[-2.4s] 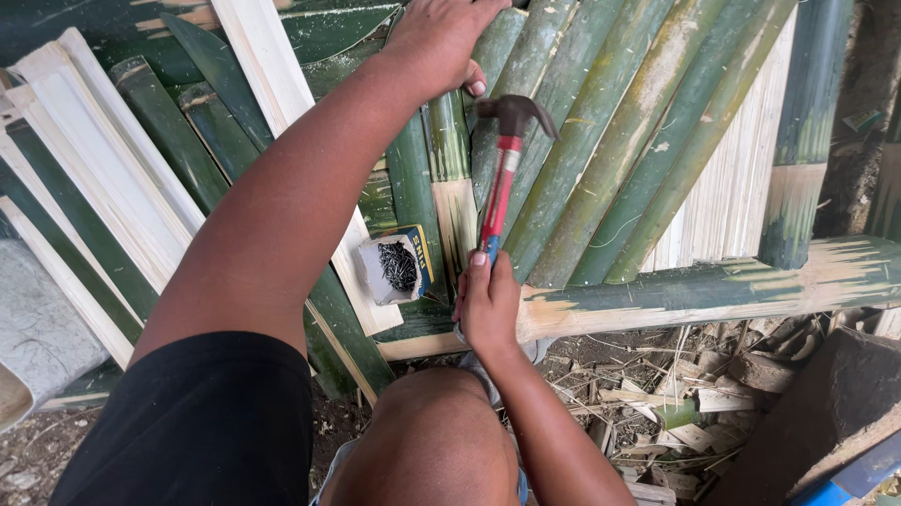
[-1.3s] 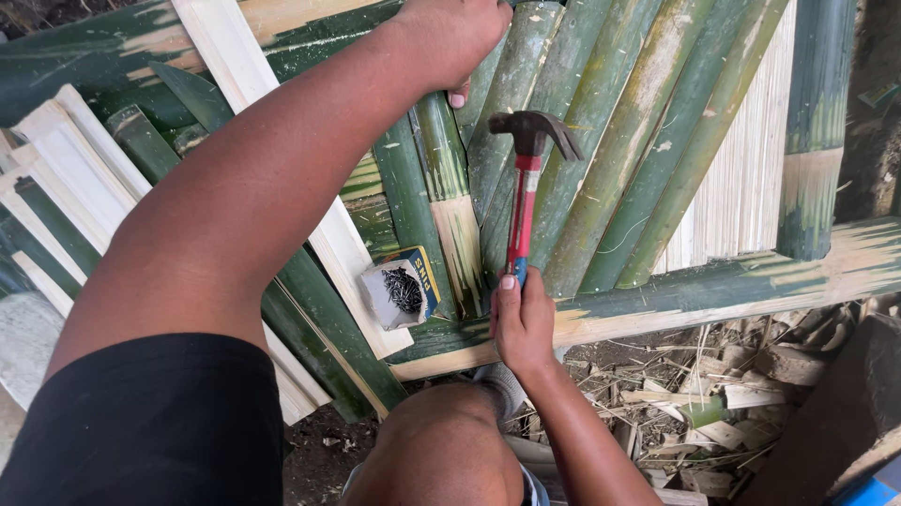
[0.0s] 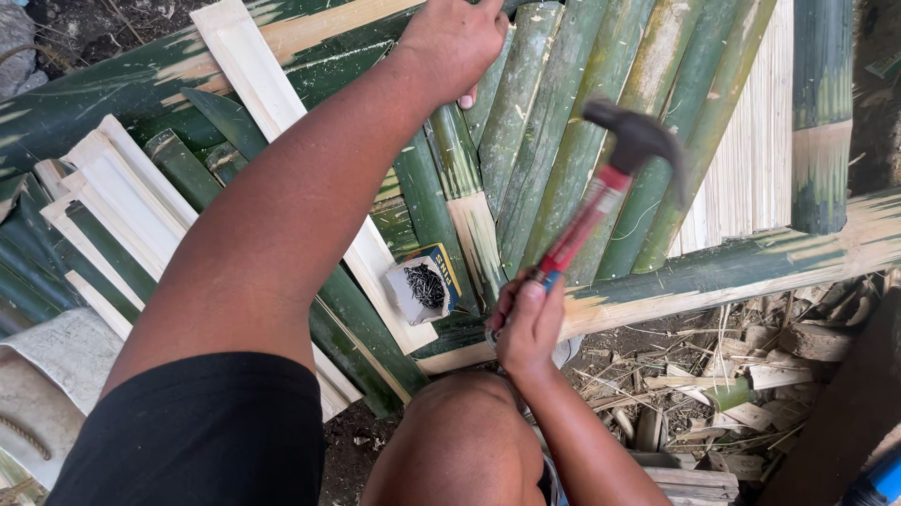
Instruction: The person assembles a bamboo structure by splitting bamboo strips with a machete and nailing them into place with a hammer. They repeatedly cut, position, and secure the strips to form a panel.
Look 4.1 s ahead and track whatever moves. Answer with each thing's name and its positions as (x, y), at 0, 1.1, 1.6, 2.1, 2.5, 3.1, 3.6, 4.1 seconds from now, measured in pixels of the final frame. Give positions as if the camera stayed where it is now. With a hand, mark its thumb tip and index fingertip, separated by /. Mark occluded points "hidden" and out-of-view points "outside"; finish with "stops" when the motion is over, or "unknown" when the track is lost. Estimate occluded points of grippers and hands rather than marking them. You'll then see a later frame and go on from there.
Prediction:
claw hammer with red handle: (584, 225) (510, 208) (309, 387) (270, 416) (278, 430) outside (607, 172) (520, 75)
left hand: (459, 93)/(485, 26) (465, 51)/(480, 4) (121, 354)/(95, 341) (140, 322)/(139, 312) (96, 299)/(77, 292) (92, 372)/(69, 371) outside outside
right hand: (526, 273)/(515, 273) (514, 279)/(519, 294) (405, 488)/(445, 450) (313, 453)/(346, 431) (333, 483)/(353, 455) outside (609, 263)/(599, 257) (505, 139)/(512, 159)

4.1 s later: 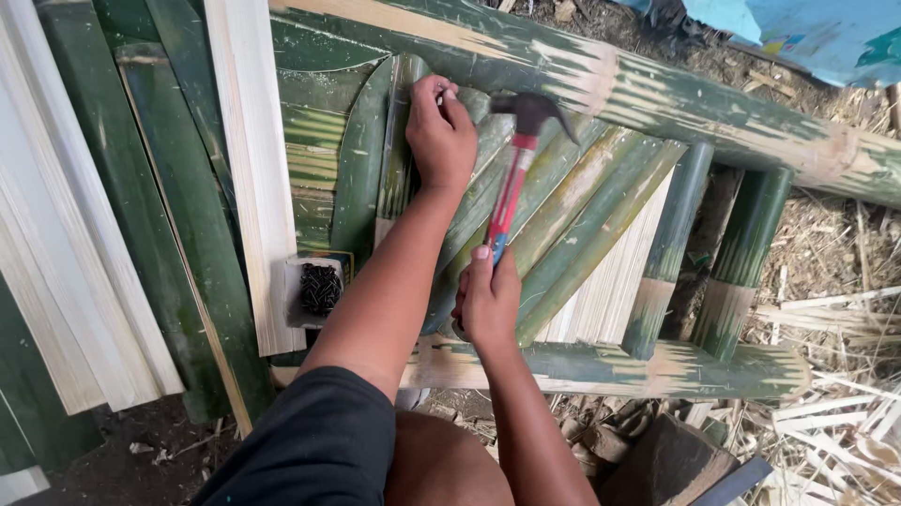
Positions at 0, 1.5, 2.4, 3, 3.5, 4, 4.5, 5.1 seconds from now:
claw hammer with red handle: (507, 197) (494, 212) (501, 233) (506, 203) (530, 214) (537, 185) (549, 153) (546, 165)
left hand: (449, 95)/(446, 82) (474, 109)/(484, 92) (485, 128)/(472, 89) (484, 122)/(476, 94) (485, 127)/(479, 90) (483, 128)/(485, 86) (482, 131)/(486, 87) (494, 131)/(488, 86)
right hand: (481, 238)/(476, 252) (509, 230)/(519, 220) (521, 243)/(532, 230) (527, 227)/(539, 215) (556, 220)/(565, 204) (569, 202)/(580, 190) (572, 187)/(588, 179) (575, 186)/(590, 183)

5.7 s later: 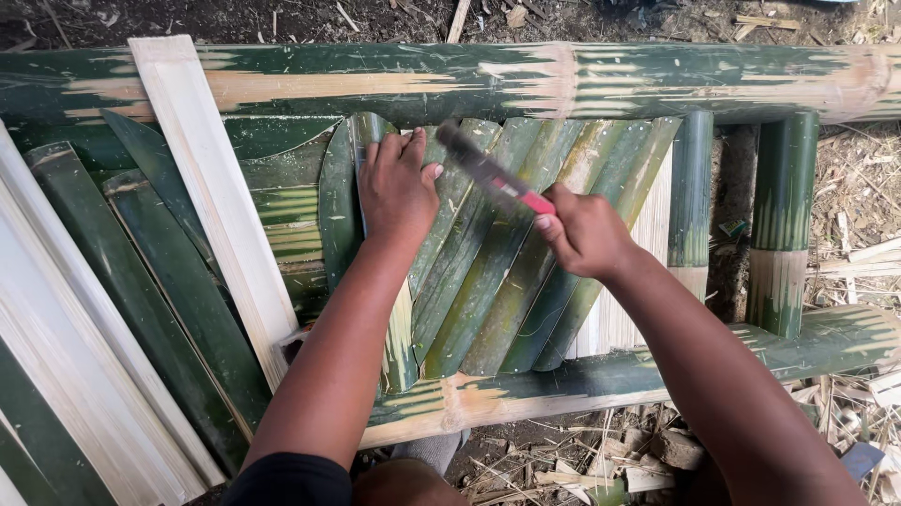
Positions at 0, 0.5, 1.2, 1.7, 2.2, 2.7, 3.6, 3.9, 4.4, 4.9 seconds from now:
claw hammer with red handle: (514, 190) (513, 229) (473, 251) stops
wide bamboo slat, green with pale inside: (218, 211) (218, 211) (196, 215) (223, 221) (276, 200) stops
dark green bamboo slat: (186, 295) (186, 295) (186, 295) (186, 295) (186, 295) (188, 302) (251, 236) stops
green bamboo slat with pale inside: (141, 306) (141, 306) (141, 306) (141, 306) (141, 306) (141, 306) (141, 306) (141, 321) (147, 323) (256, 259)
pale bamboo slat with green back: (99, 309) (99, 309) (99, 309) (99, 309) (99, 309) (99, 309) (99, 309) (99, 309) (99, 309) (81, 324)
left hand: (437, 168)/(423, 131) (361, 210)/(353, 178) (200, 231)/(200, 197) (210, 231)/(206, 201) (245, 312)/(189, 287) (257, 342)/(189, 322) (221, 337)/(144, 320) (138, 347)/(143, 340) (114, 350)/(165, 308) (199, 337)/(131, 328)
right hand: (543, 205)/(554, 203) (507, 266)/(521, 253) (492, 399)/(496, 379) (449, 385)/(447, 368) (425, 382)/(421, 369) (385, 376)/(380, 365) (368, 389)/(364, 377) (339, 402)/(333, 389) (347, 401)/(342, 388) (365, 416)/(352, 401)

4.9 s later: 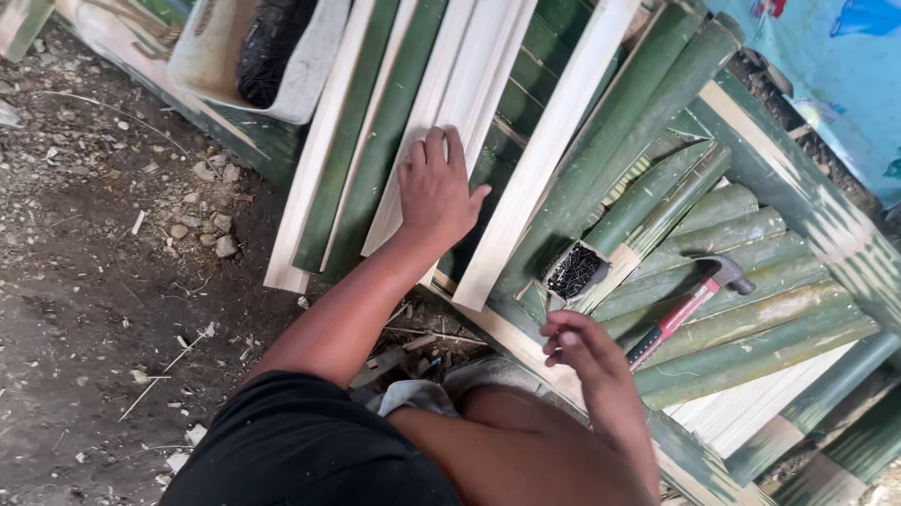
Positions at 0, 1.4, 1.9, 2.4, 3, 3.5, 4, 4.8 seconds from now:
pale bamboo slat with green back: (472, 112) (402, 211) (445, 223) (495, 253) (468, 242) (452, 266) (449, 250) (459, 257)
pale bamboo slat with green back: (450, 105) (353, 197) (447, 238) (496, 261) (464, 255) (454, 277) (449, 262) (454, 272)
cream bamboo slat with green back: (418, 119) (418, 119) (388, 142) (362, 150) (354, 281) stops
narrow green bamboo slat with white inside: (383, 134) (383, 134) (383, 134) (383, 134) (366, 133) (344, 219) (361, 237) (361, 237)
yellowish-green bamboo slat with pale inside: (369, 119) (369, 119) (369, 119) (369, 119) (369, 119) (339, 143) (302, 173) (84, 302)
narrow dark green bamboo slat: (346, 134) (346, 134) (346, 134) (346, 134) (346, 134) (346, 134) (346, 134) (317, 173)
left hand: (480, 186)/(456, 140) (385, 200)/(401, 203) (406, 190)/(396, 161) (416, 185)/(397, 173) (395, 178)/(365, 125) (370, 162)/(382, 151) (382, 167)/(369, 132) (329, 128)/(345, 136)
right hand: (564, 340)/(550, 322) (389, 284)/(435, 279) (429, 270)/(492, 264) (467, 264)/(512, 266) (438, 266)/(488, 262) (439, 266)/(482, 265) stops

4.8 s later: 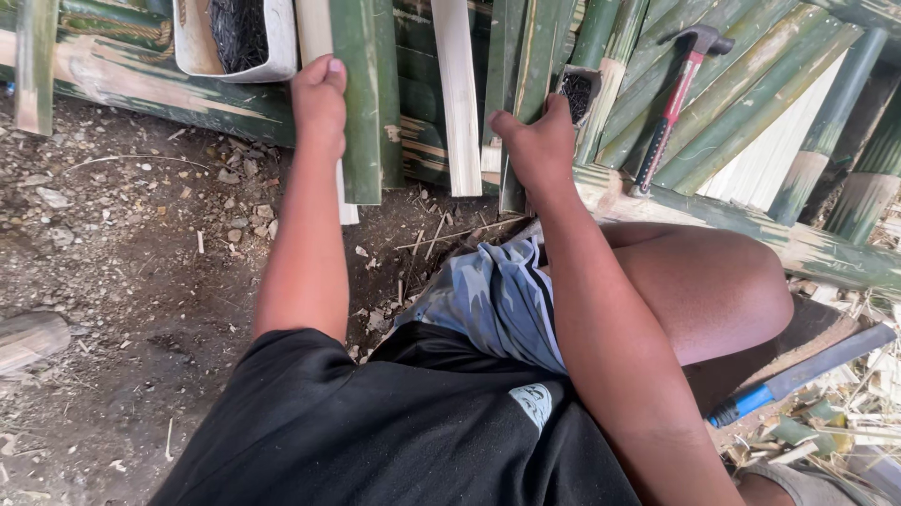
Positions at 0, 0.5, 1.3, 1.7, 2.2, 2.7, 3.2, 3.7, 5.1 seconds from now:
pale bamboo slat with green back: (527, 77) (527, 68) (507, 79) (526, 70) (533, 72) (534, 72) (545, 70) (543, 65) (538, 56)
pale bamboo slat with green back: (536, 77) (537, 68) (518, 73) (536, 69) (543, 69) (545, 68) (555, 68) (554, 62) (547, 51)
narrow green bamboo slat with white inside: (456, 84) (456, 84) (456, 84) (456, 84) (456, 84) (445, 67) (437, 73) (477, 69) (477, 69)
yellowish-green bamboo slat with pale inside: (387, 84) (387, 84) (387, 84) (387, 84) (387, 84) (387, 84) (387, 84) (387, 84) (358, 45)
narrow dark green bamboo slat: (356, 91) (410, 94) (406, 62) stops
long pale bamboo slat with green back: (321, 84) (321, 84) (312, 77) (365, 104) (336, 81) (340, 60) stops
left hand: (340, 58)/(354, 63) (407, 55)/(427, 83) (350, 108)/(316, 80) (349, 75)/(361, 68) (311, 40)/(316, 46) (461, 103)/(435, 88) (416, 104)/(421, 100) (407, 84)/(402, 77) (402, 90)/(396, 91)

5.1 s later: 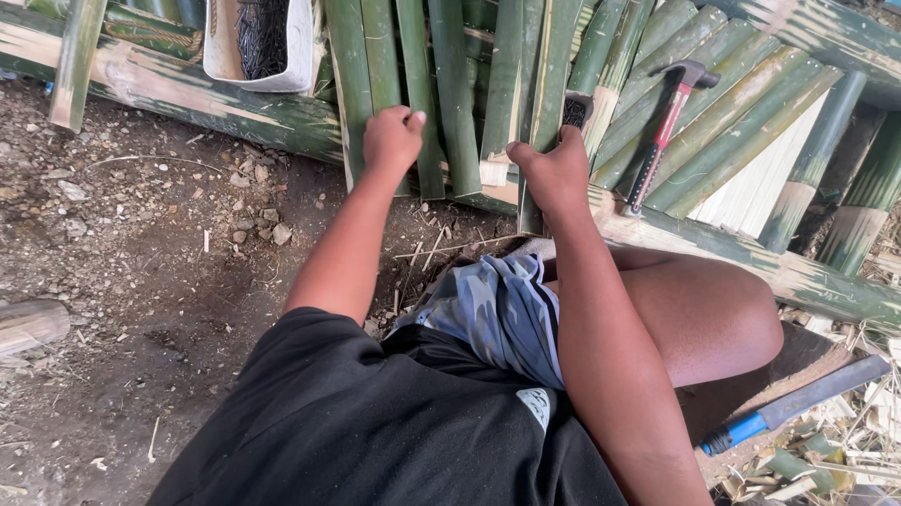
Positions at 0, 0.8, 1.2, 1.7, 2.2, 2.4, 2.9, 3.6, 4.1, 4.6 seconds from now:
pale bamboo slat with green back: (543, 91) (544, 95) (555, 88) (552, 95) (572, 91) (569, 90) (572, 91) (556, 95) (550, 94) (547, 96)
yellowish-green bamboo slat with pale inside: (383, 77) (458, 100) (460, 96) (438, 99) (389, 89) (387, 88) (381, 77) stops
left hand: (418, 121)/(412, 122) (444, 88)/(460, 82) (446, 92)/(460, 86) (413, 87)/(444, 95) (381, 74)/(394, 84) (393, 85)/(388, 93) (479, 109)/(470, 114) (413, 105)/(408, 87) (431, 122)/(402, 101) (407, 98)/(400, 85)
right hand: (514, 147)/(542, 136) (544, 123)/(542, 119) (556, 125)/(548, 108) (556, 133)/(551, 122) (552, 131)/(568, 141) (528, 137)/(561, 138) (524, 136)/(574, 131) (517, 147)/(556, 133) (510, 153)/(548, 135) (510, 154)/(544, 137)

